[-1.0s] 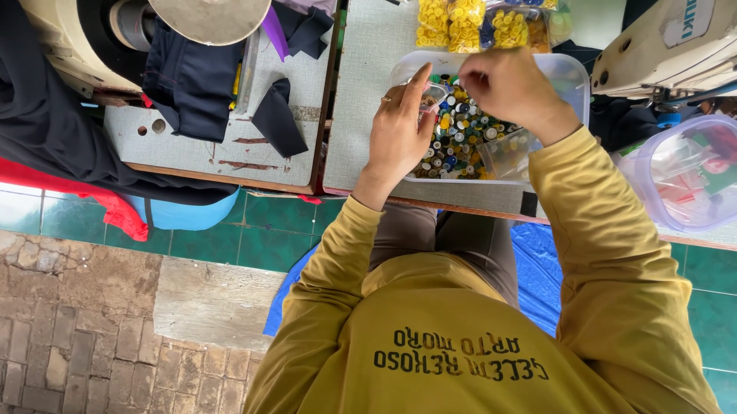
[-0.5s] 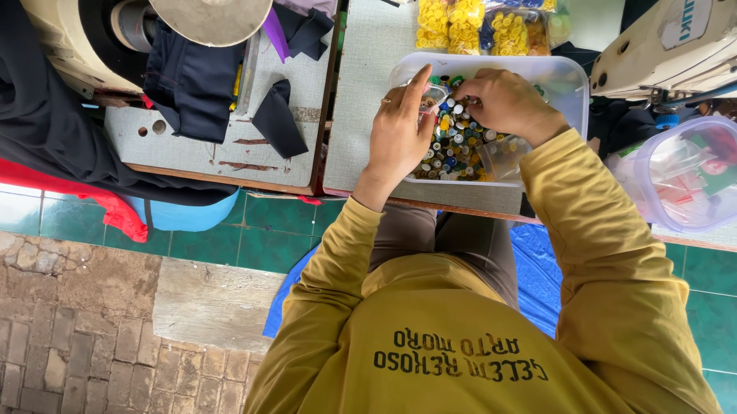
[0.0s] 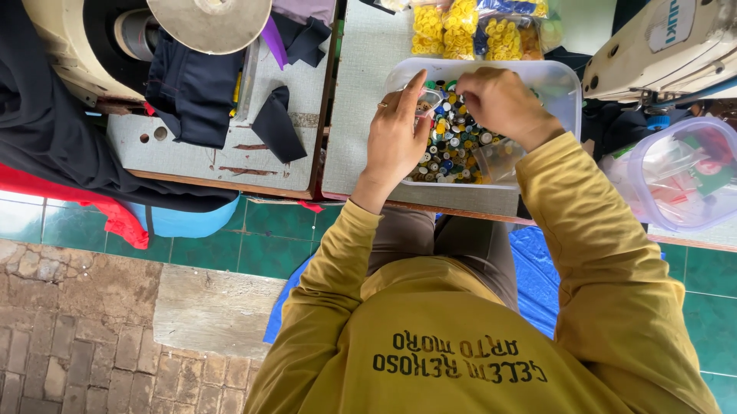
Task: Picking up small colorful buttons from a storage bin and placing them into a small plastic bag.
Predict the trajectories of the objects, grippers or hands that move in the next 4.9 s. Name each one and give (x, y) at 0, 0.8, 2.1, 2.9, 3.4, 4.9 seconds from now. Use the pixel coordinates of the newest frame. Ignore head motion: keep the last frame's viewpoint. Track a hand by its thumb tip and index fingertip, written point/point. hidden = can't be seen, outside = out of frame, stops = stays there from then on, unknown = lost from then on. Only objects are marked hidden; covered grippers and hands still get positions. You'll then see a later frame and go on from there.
right hand: (470, 91)/(459, 96) (473, 100)/(461, 104) (476, 106)/(467, 100) (470, 100)/(465, 94) (465, 102)/(466, 95) (484, 94)/(472, 106)

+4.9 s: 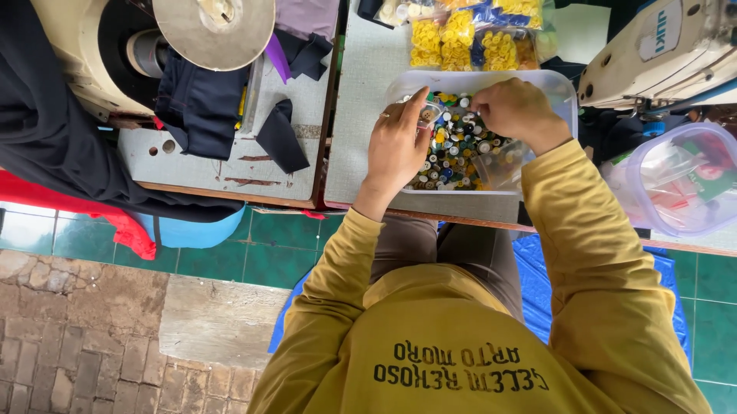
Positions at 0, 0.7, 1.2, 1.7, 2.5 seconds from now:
right hand: (483, 101)/(472, 113) (475, 109)/(473, 107) (450, 106)/(440, 106) (487, 120)/(486, 120) (499, 131)/(491, 134)

